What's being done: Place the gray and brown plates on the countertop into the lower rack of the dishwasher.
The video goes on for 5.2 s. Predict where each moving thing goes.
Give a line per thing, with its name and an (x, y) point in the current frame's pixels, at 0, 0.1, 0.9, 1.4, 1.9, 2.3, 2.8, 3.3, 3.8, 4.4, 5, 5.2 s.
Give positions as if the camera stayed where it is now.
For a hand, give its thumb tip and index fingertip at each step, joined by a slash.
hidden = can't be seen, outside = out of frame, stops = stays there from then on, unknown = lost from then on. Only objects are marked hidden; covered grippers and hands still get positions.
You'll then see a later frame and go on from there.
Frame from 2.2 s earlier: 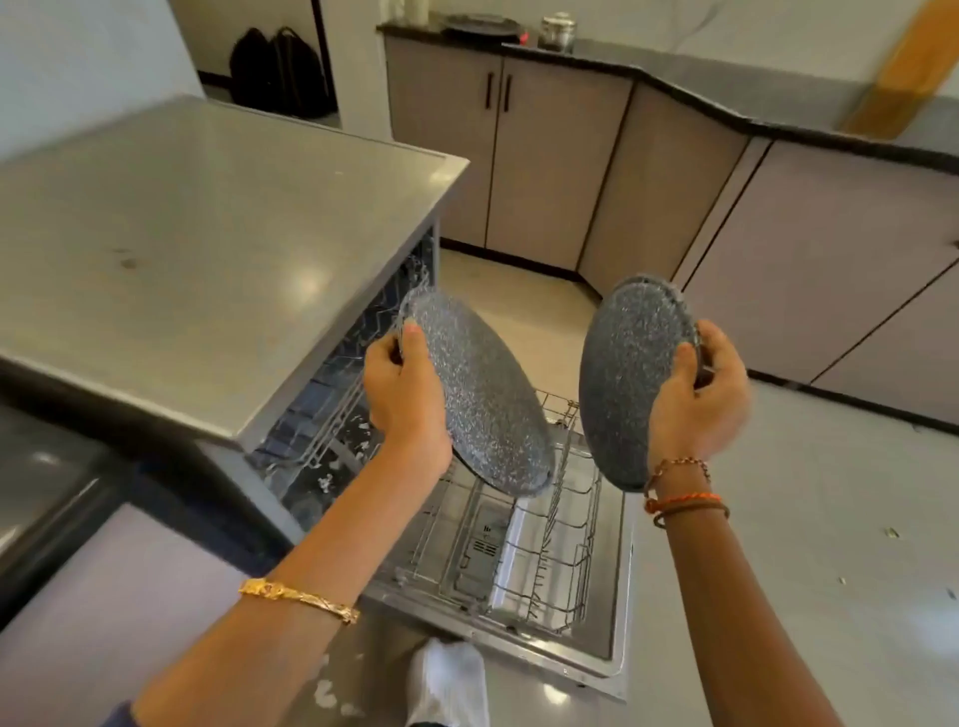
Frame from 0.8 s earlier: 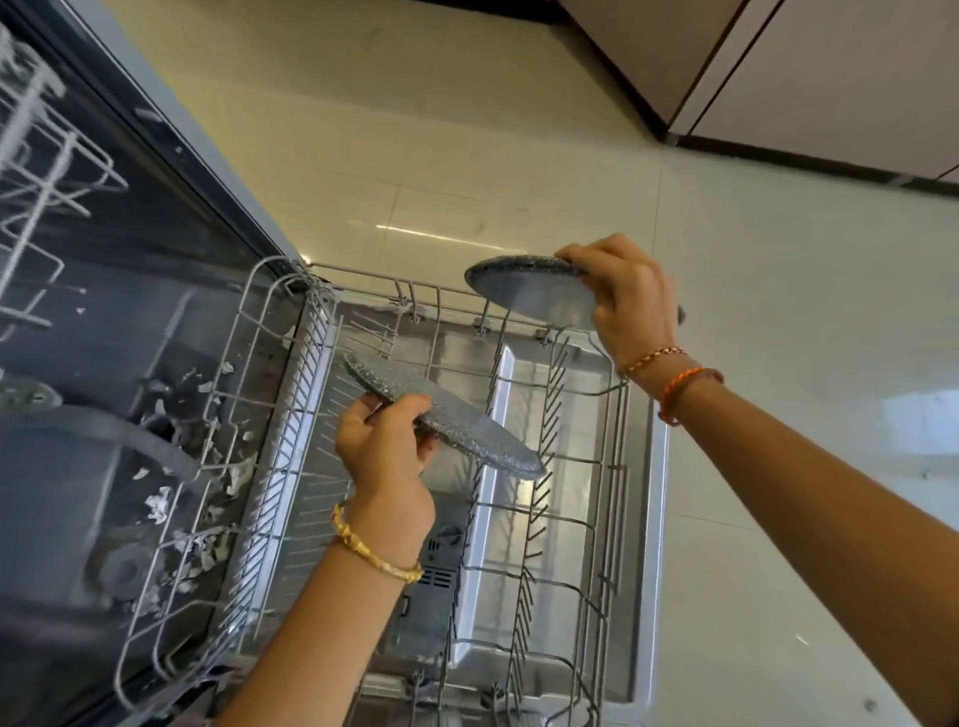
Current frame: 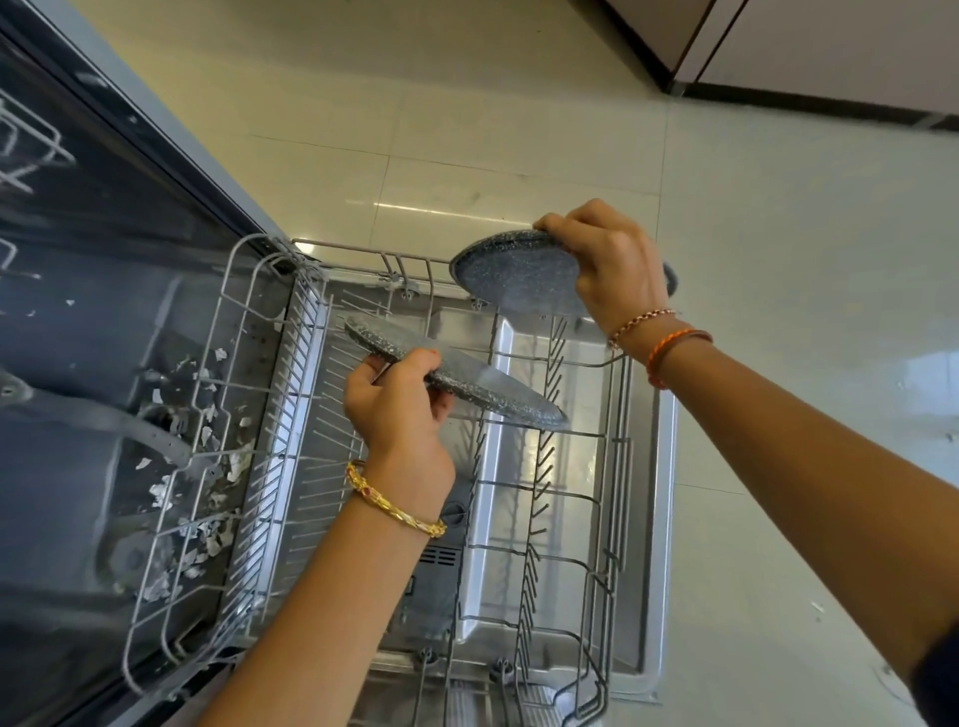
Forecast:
gray speckled plate: (551, 276) (548, 279) (535, 217) stops
gray speckled plate: (457, 375) (459, 374) (517, 342) (562, 296) (557, 369) (567, 320) (551, 285) (547, 282) (542, 289) (552, 318) (567, 375) (567, 375)
left hand: (439, 352)/(408, 342) (442, 353)/(409, 343) (461, 311)/(402, 289) (507, 282)/(495, 248) (491, 280)/(473, 225) (520, 251)/(495, 271) (481, 230)/(474, 217) (481, 232)/(468, 215) (474, 250)/(467, 233) (512, 285)/(491, 249) unknown
right hand: (579, 241)/(541, 220) (578, 237)/(543, 220) (548, 389)/(547, 331) (639, 279)/(625, 268) (539, 378)/(528, 346) (610, 324)/(616, 304) (602, 274)/(611, 234) (612, 263)/(609, 222) (601, 272)/(604, 223) (641, 321)/(632, 280) unknown

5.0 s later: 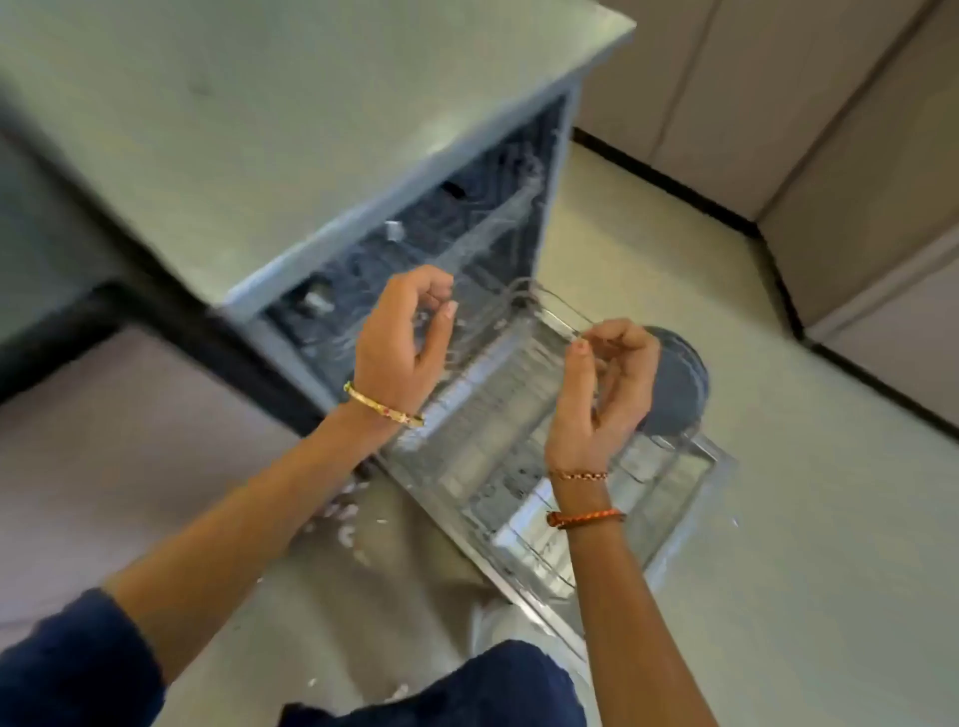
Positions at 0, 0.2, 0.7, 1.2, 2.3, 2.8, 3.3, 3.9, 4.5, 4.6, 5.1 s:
left hand: (441, 296)/(445, 276) outside outside unknown
right hand: (583, 336)/(593, 326) (80, 404)/(74, 395) outside unknown

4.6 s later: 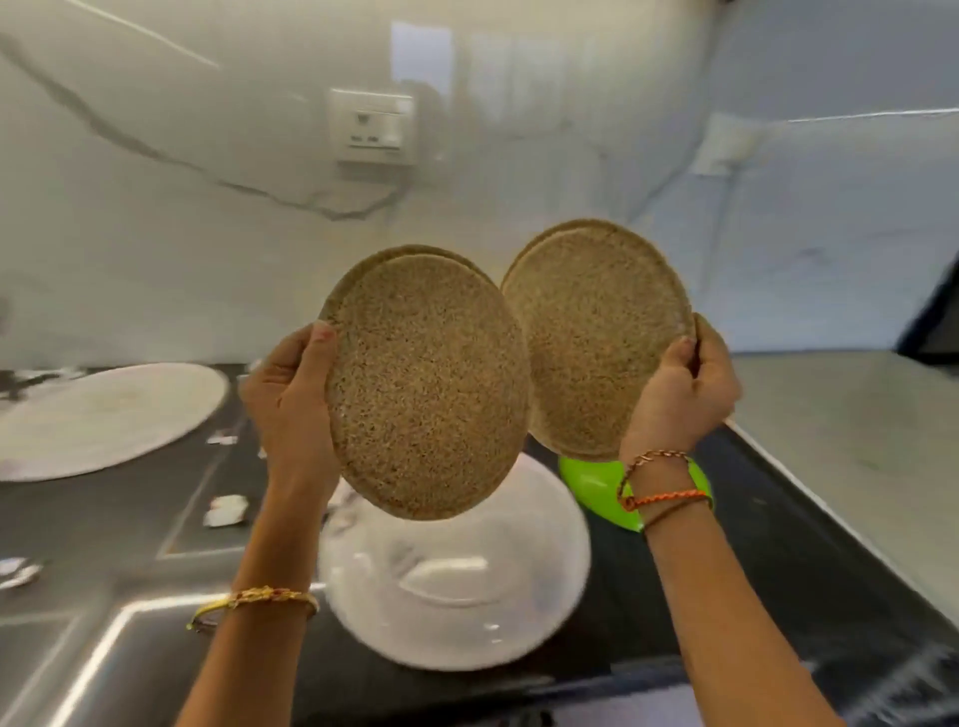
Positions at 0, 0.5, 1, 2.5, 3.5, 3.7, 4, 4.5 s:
brown speckled plate: (426, 382) outside outside outside outside outside outside outside
brown speckled plate: (599, 337) outside outside outside outside outside outside outside
left hand: (321, 322)/(352, 325) outside outside outside outside outside outside outside
right hand: (686, 343)/(698, 313) outside outside outside outside outside outside outside

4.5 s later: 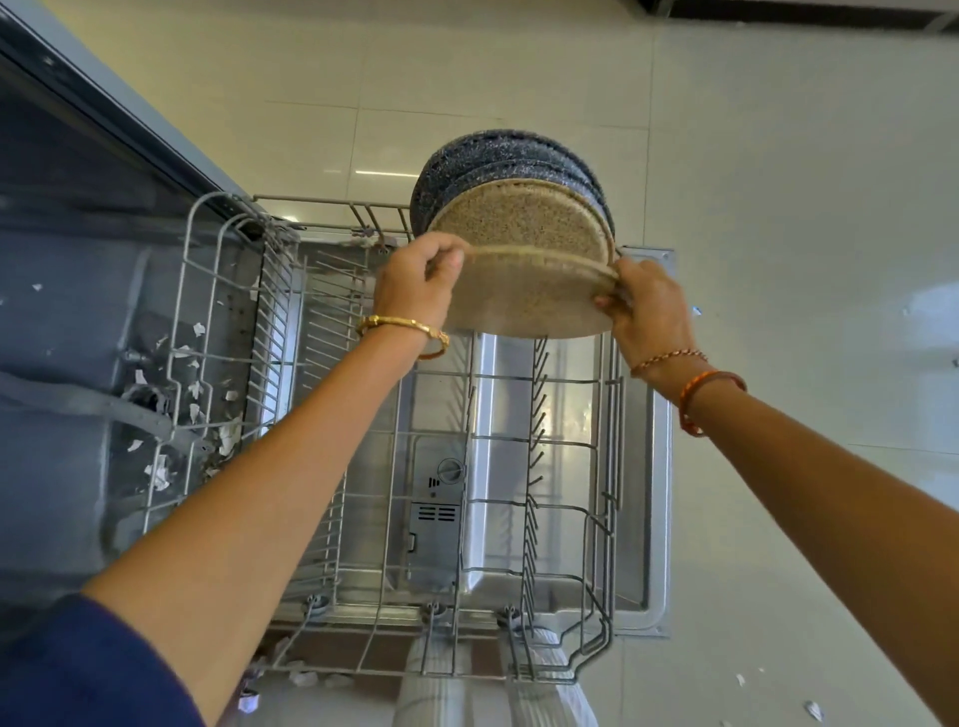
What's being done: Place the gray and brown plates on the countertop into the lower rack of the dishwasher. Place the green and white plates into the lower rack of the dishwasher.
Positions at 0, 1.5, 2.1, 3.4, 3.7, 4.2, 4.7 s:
left hand: (450, 246)/(463, 239) (472, 281)/(437, 201) unknown
right hand: (604, 287)/(610, 280) (598, 298)/(601, 235) unknown

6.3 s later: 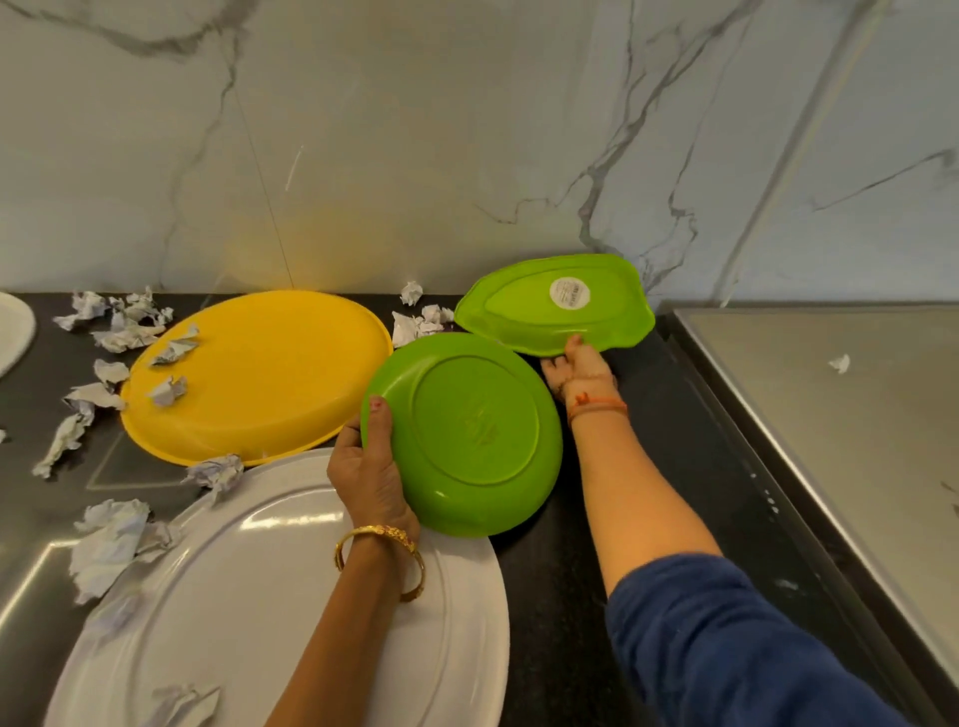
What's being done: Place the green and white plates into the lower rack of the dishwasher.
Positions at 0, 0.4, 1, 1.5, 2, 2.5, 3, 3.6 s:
round green plate: hidden (529, 436) outside hidden outside outside outside outside
green leaf-shaped plate: hidden (756, 330) hidden hidden outside outside outside outside

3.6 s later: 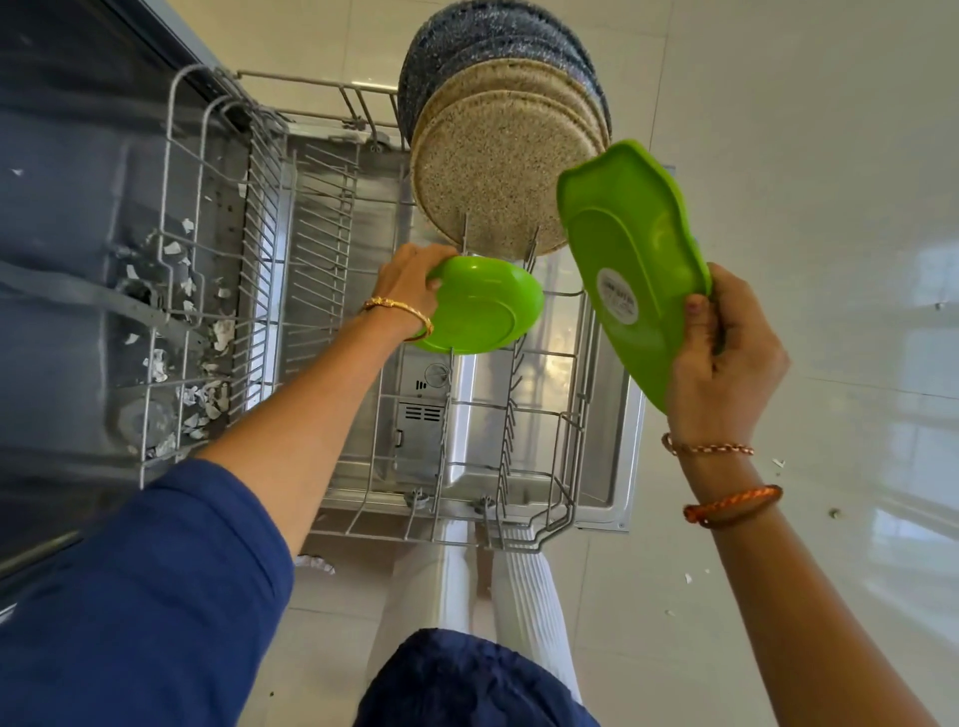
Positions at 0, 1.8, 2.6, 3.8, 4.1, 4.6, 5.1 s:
round green plate: (477, 304) (497, 313) stops
green leaf-shaped plate: (635, 274) (627, 273) (559, 240) (504, 225) (497, 257) (500, 271) (507, 272)
left hand: (429, 280)/(449, 250) (450, 319)/(440, 319) (530, 308)/(506, 236) (431, 218)/(451, 206) (437, 227)/(452, 226) (441, 268)/(456, 256) (434, 251)/(441, 240)
right hand: (701, 297)/(690, 272) (682, 285)/(670, 259) (589, 229)/(661, 188) (542, 211)/(562, 200) (539, 244)/(564, 234) (537, 260)/(548, 252) (572, 269)/(567, 251)

